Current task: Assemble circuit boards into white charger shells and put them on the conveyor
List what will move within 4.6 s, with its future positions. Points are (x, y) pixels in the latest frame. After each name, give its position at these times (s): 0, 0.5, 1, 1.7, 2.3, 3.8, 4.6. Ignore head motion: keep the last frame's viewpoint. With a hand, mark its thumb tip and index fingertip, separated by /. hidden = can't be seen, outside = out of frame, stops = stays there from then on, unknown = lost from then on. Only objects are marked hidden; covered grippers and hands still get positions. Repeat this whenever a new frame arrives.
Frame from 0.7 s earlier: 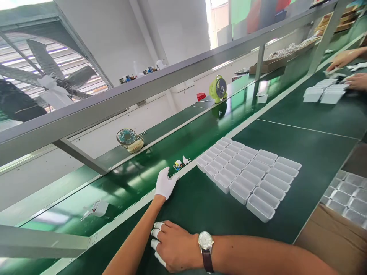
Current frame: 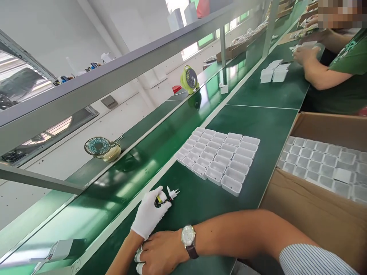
circuit board with wired plug cap: (161, 199) (162, 205) (164, 209) (164, 209) (162, 213) (145, 243) (125, 268)
white charger shell: (231, 186) (231, 186) (230, 189) (123, 244) (128, 261) (135, 255) (136, 263)
left hand: (166, 202)/(163, 189) (190, 203)/(193, 188) (233, 202)/(229, 202) (117, 254)/(117, 251) outside/(113, 254) (131, 274)/(119, 249) outside/(115, 255)

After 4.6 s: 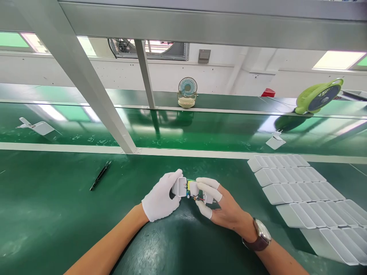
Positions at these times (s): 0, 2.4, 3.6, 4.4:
circuit board with wired plug cap: (194, 189) (190, 192) (184, 185) (183, 183)
left hand: (175, 195)/(181, 171) (176, 199)/(188, 179) (181, 187)/(187, 182) (184, 186)/(186, 177)
right hand: (204, 201)/(198, 185) (198, 201)/(192, 187) (199, 196)/(194, 184) (196, 199)/(187, 189)

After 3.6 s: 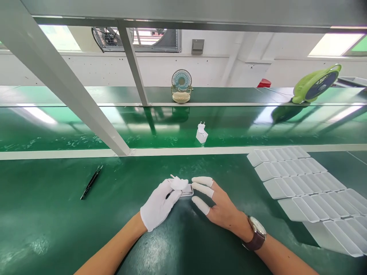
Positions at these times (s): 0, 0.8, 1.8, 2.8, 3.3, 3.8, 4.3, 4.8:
left hand: (179, 190)/(185, 184) (183, 189)/(184, 178) (184, 191)/(184, 179) (186, 188)/(184, 177) (183, 195)/(179, 172) (188, 209)/(183, 204) (187, 206)/(183, 205) (180, 200)/(179, 208)
right hand: (199, 199)/(192, 186) (196, 201)/(186, 192) (195, 202)/(186, 199) (190, 205)/(185, 198) (192, 204)/(183, 197) (196, 206)/(183, 201) (195, 208)/(185, 201) (195, 211)/(194, 219)

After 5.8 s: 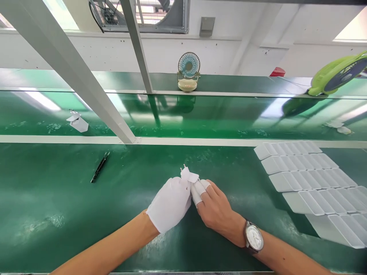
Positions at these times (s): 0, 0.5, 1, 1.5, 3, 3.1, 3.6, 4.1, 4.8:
left hand: (185, 191)/(187, 196) (186, 191)/(188, 190) (183, 182)/(186, 179) (182, 181)/(185, 180) (181, 183)/(184, 179) (181, 183)/(185, 181) (191, 196)/(187, 170) (193, 190)/(190, 183) (193, 197)/(195, 187)
right hand: (201, 196)/(199, 206) (197, 189)/(195, 180) (196, 189)/(193, 180) (196, 189)/(189, 181) (195, 192)/(188, 183) (195, 192)/(187, 185) (200, 177)/(191, 179) (196, 180)/(188, 188) (196, 180)/(186, 187)

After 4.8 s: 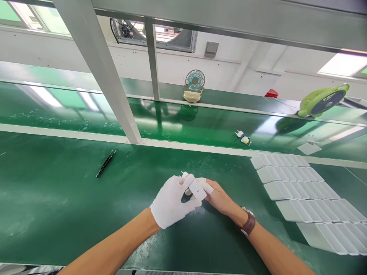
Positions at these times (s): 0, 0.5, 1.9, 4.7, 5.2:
circuit board with wired plug cap: hidden hidden (180, 186) (177, 125) (177, 125)
white charger shell: (197, 189) (195, 188) (178, 191) (173, 131) (173, 131)
white charger shell: (291, 211) (291, 211) (291, 211) (291, 211) (284, 202)
left hand: (195, 196)/(197, 187) (195, 196)/(196, 185) (186, 189)/(185, 182) (293, 212)/(283, 211) (300, 226)/(294, 225)
right hand: (199, 180)/(188, 187) (199, 179)/(188, 181) (196, 194)/(188, 187) unknown

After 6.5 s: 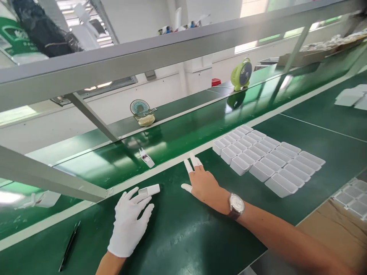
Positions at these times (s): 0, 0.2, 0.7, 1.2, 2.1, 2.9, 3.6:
circuit board with wired plug cap: (261, 172) (261, 172) (261, 172) (170, 202) (156, 209) (146, 219) (144, 221)
white charger shell: (149, 191) (149, 196) (146, 200) (151, 206) (156, 211) (160, 215) (159, 217)
left hand: (149, 205)/(152, 200) (146, 206)/(152, 204) (143, 211)/(153, 212) (158, 217)/(144, 192) (163, 222)/(155, 198) (166, 224)/(159, 198) (165, 224)/(159, 199)
right hand: (183, 185)/(189, 177) (183, 189)/(185, 178) (200, 186)/(183, 177) (192, 204)/(176, 187) (183, 204)/(170, 190) (178, 215)/(162, 209) (177, 217)/(161, 205)

